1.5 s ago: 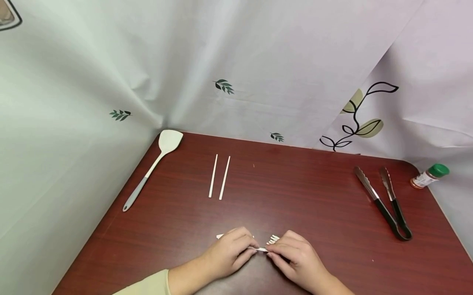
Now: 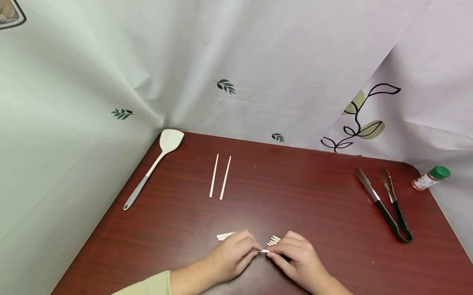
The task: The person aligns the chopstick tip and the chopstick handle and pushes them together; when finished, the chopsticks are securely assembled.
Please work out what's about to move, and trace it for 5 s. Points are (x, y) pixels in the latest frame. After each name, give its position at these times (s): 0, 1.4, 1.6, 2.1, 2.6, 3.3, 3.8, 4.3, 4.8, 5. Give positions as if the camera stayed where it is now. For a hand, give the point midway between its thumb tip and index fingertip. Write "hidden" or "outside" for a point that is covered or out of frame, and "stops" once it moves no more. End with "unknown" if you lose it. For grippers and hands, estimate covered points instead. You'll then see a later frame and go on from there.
white chopstick handle: (255, 250) (263, 259) (264, 257) (253, 234) (243, 210) (239, 202) (238, 194) (235, 191) stops
white chopstick tip: (268, 252) (276, 220) (272, 216) (258, 198) (249, 182) (242, 178) (240, 172) stops
left hand: (258, 255) (266, 272) (265, 268) (254, 244) (241, 216) (239, 214) (237, 205) (234, 203) stops
right hand: (264, 257) (276, 215) (270, 211) (252, 194) (245, 182) (237, 178) (235, 171) (234, 168) unknown

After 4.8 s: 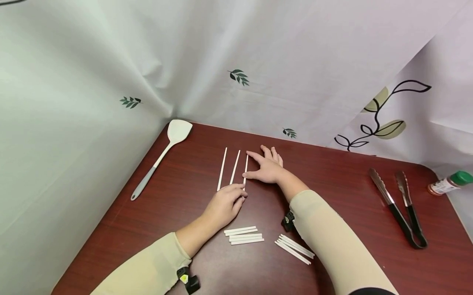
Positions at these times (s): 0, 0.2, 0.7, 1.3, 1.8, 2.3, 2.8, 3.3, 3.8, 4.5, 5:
left hand: (242, 199) (242, 199) (244, 197) (247, 200) (249, 205) (250, 214) (250, 224) (251, 229) (250, 232) (250, 235) (250, 236)

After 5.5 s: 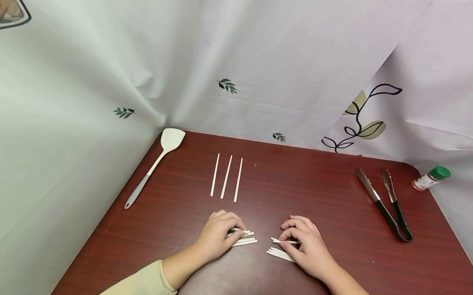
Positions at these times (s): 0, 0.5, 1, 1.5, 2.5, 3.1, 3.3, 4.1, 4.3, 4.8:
white chopstick handle: (238, 229) (237, 222) (246, 226) (253, 236) (257, 250) stops
white chopstick tip: (290, 242) (291, 234) (287, 235) (276, 243) (270, 252) (270, 251) (270, 251) (271, 252) (271, 252) (280, 246)
left hand: (242, 235) (239, 225) (244, 229) (250, 240) (257, 255) stops
right hand: (278, 247) (282, 236) (280, 237) (272, 247) (267, 255) (267, 254) (268, 253) (267, 256) (266, 256) (273, 252)

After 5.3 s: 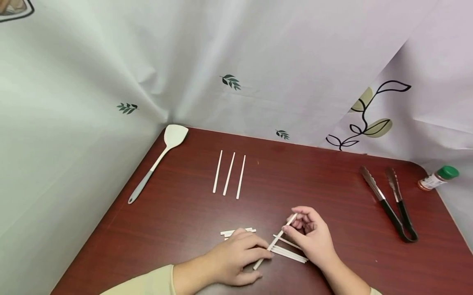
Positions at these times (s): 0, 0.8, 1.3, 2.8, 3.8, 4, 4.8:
white chopstick handle: (264, 256) (265, 217) (260, 205) (250, 192) stops
white chopstick tip: (285, 226) (277, 188) (268, 181) (255, 169) stops
left hand: (265, 268) (265, 227) (259, 214) (250, 199) (251, 200) (251, 199) (243, 207)
right hand: (287, 224) (275, 185) (264, 180) (251, 168) (251, 168) (255, 169) (276, 184)

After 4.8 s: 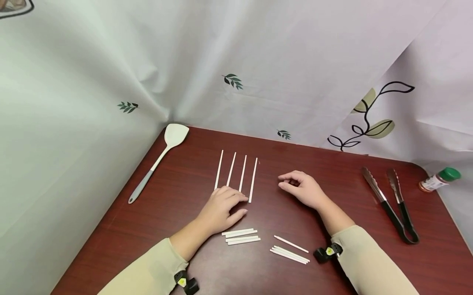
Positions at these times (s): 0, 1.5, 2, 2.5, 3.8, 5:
white chopstick handle: (237, 231) (237, 231) (240, 233) (239, 233) (247, 226) (255, 219)
white chopstick tip: (291, 244) (291, 244) (284, 241) (283, 243) (281, 225) (271, 219)
left hand: (244, 207) (245, 235) (245, 237) (245, 236) (251, 228) (258, 224)
right hand: (277, 184) (287, 239) (284, 243) (283, 245) (277, 228) (266, 223)

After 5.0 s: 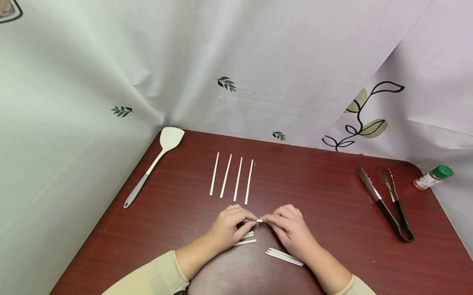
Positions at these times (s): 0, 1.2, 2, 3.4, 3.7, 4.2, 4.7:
white chopstick handle: (251, 220) (252, 222) (253, 224) (266, 216) (265, 212) (262, 206) (261, 200)
white chopstick tip: (266, 220) (267, 222) (267, 224) (278, 185) (274, 181) (267, 177) (263, 174)
left hand: (254, 225) (254, 227) (255, 228) (266, 226) (265, 221) (263, 214) (261, 207)
right hand: (262, 224) (263, 224) (262, 226) (277, 182) (269, 180) (263, 176) (260, 173)

